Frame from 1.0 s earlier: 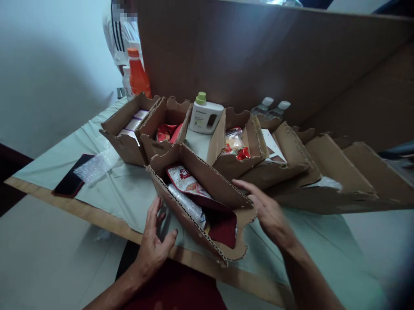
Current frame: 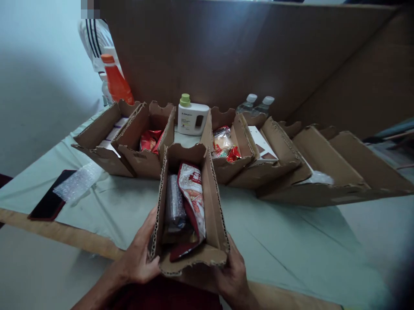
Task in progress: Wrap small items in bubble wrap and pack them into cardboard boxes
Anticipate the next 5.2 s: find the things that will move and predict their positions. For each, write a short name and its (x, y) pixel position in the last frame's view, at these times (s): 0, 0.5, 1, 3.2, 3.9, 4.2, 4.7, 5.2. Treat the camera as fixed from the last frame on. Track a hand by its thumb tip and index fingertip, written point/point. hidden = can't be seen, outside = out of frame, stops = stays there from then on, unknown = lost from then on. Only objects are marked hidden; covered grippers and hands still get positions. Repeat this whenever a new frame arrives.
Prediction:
cardboard box with white and maroon pouch: (195, 172) (187, 132) stops
bubble wrap sheet: (78, 183) (78, 183) (78, 183) (74, 175) (71, 272) (128, 247) (133, 224) (138, 214)

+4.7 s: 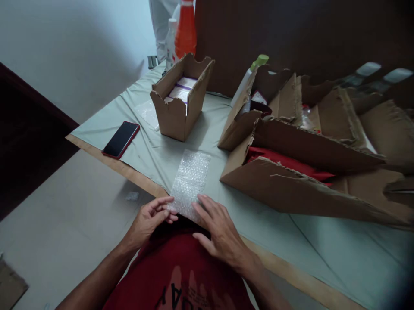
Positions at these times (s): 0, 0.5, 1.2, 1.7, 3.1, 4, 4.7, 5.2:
cardboard box with red snack bags: (301, 175) (301, 175) (301, 175) (301, 175) (304, 185) (298, 172) (241, 156) (190, 156)
bubble wrap sheet: (190, 183) (193, 177) (201, 186) (202, 189) (322, 157) (254, 169) stops
left hand: (172, 209)/(173, 199) (177, 201)/(187, 195) (184, 188)/(188, 182) (186, 187)/(195, 185) (247, 177)/(266, 178) (228, 188)/(221, 154) (206, 183)/(192, 162) (185, 217)/(168, 192)
right hand: (201, 225)/(193, 203) (200, 189)/(199, 175) (206, 200)/(203, 193) (210, 199)/(207, 192) (346, 159)/(336, 154) (413, 242)/outside (259, 201)/(263, 193) (221, 158)/(235, 136)

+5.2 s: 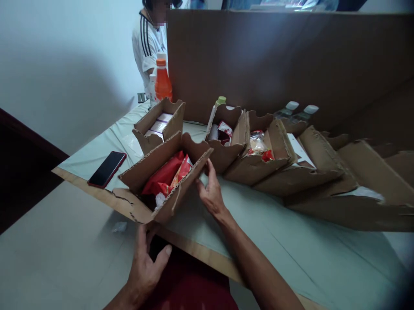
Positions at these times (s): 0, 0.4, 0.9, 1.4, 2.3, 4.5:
cardboard box with red snack bags: (167, 179) (170, 166) (190, 132) stops
cardboard box with tissue packs: (159, 124) (159, 124) (159, 124) (160, 129) (182, 202) (235, 195)
left hand: (165, 240)/(149, 216) (176, 231)/(161, 203) (195, 186)/(182, 164) (131, 205)/(130, 195) (152, 213)/(145, 202) (165, 226)/(171, 213)
right hand: (195, 178)/(205, 158) (193, 172)/(194, 157) (200, 184)/(195, 181) (159, 139)/(161, 133) (226, 233)/(230, 197) (251, 226)/(266, 201)

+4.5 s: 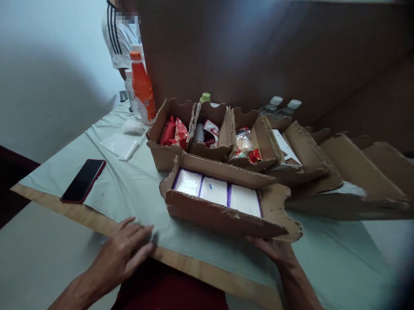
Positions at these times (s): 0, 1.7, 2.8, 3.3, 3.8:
cardboard box with tissue packs: (223, 200) (218, 180) stops
bubble wrap sheet: (120, 146) (117, 180) (203, 228) (201, 229) (196, 230)
left hand: (149, 241)/(156, 226) (91, 178)/(101, 182) (163, 216)/(165, 216) (172, 220)/(177, 216) (164, 210)/(163, 205)

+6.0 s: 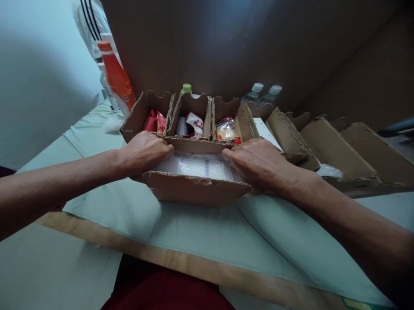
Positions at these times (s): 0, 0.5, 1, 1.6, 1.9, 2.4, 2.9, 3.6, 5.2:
cardboard box with tissue packs: (197, 175) (197, 175) (197, 175) (153, 187) (165, 183) (70, 202) (99, 148) (112, 125) (112, 125)
bubble wrap sheet: (197, 166) (198, 168) (117, 118) stops
left hand: (163, 152)/(160, 158) (179, 157)/(168, 163) (121, 184)/(121, 162) (130, 220)/(115, 202) (133, 215)/(117, 197) (93, 249)/(18, 263) (122, 182)/(81, 171) (172, 197)/(163, 174) (239, 268)/(252, 246)

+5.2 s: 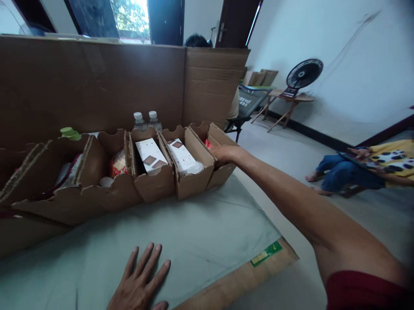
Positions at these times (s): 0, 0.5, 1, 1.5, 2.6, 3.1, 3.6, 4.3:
bubble wrap strip: hidden hidden hidden (166, 245) outside (71, 284) (87, 261) (103, 270)
left hand: (167, 296)/(172, 260) (165, 298)/(171, 261) (165, 297)/(170, 259) (149, 306)/(128, 264) outside/(68, 275) outside/(60, 299) (33, 306)/(43, 301) (113, 292)/(120, 267)

